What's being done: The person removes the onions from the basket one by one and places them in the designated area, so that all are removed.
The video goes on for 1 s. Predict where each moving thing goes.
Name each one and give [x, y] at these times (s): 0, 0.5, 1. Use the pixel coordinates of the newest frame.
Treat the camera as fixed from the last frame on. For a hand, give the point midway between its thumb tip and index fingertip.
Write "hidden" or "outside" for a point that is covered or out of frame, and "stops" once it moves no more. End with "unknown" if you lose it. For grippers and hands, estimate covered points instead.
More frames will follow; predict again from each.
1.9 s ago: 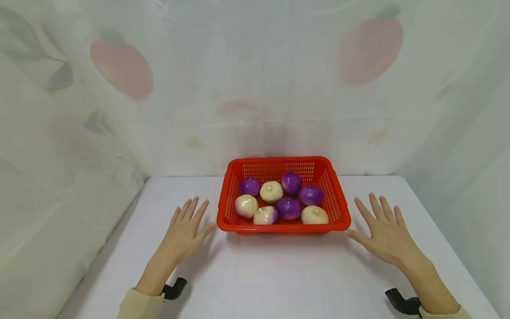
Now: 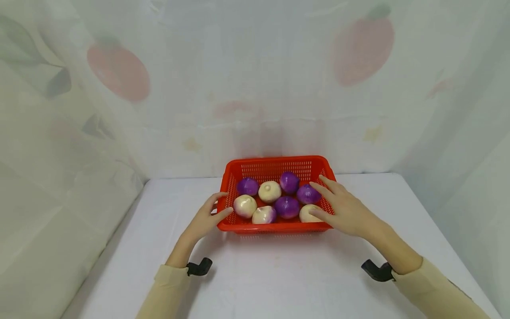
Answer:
right hand: [306, 198] [295, 195] [286, 194]

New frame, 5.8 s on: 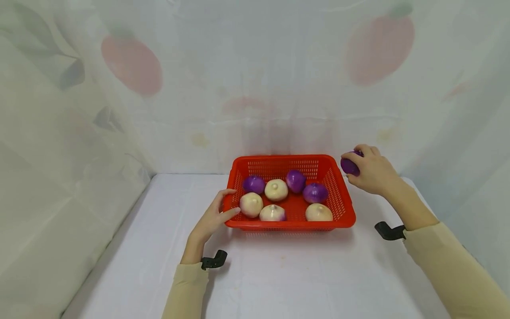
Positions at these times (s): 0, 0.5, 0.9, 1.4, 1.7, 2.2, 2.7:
purple onion: [352, 163] [356, 168] [353, 178] [353, 183] stops
right hand: [342, 168] [346, 172] [344, 180] [340, 185] [342, 183] [346, 174] [337, 167]

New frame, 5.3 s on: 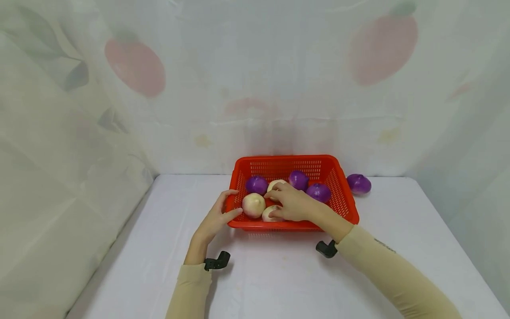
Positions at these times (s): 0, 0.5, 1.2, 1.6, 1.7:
white onion with purple patch: [274, 214] [274, 214] [279, 211] [282, 205] [283, 203]

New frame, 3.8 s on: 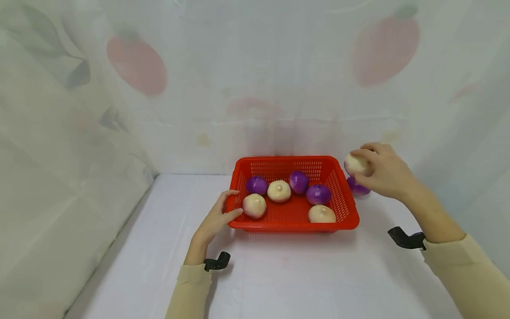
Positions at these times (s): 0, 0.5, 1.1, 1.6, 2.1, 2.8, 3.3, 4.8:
white onion with purple patch: [357, 164] [373, 161] [383, 166] [382, 178] [381, 187] stops
right hand: [349, 166] [366, 161] [375, 163] [374, 175] [372, 184] [372, 174] [368, 162] [312, 181]

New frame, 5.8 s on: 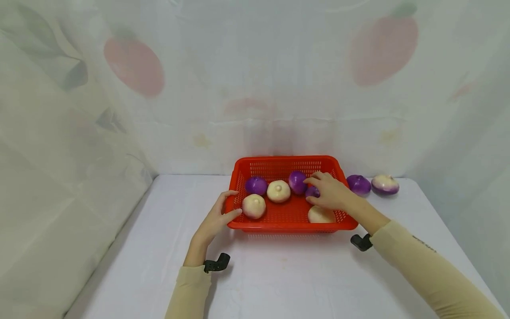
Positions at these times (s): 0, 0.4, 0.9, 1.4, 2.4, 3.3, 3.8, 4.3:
purple onion: [316, 194] [316, 194] [316, 194] [317, 193] [317, 192] [336, 189] [356, 188] [371, 191]
right hand: [301, 192] [301, 194] [301, 193] [303, 194] [306, 196] [328, 191] [347, 190] [364, 191]

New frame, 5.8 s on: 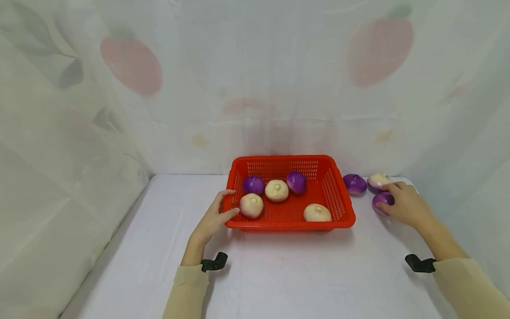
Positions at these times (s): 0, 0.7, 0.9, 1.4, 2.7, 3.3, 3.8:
right hand: [376, 197] [360, 182] [354, 182] [338, 187] [312, 205] [309, 209] [307, 211]

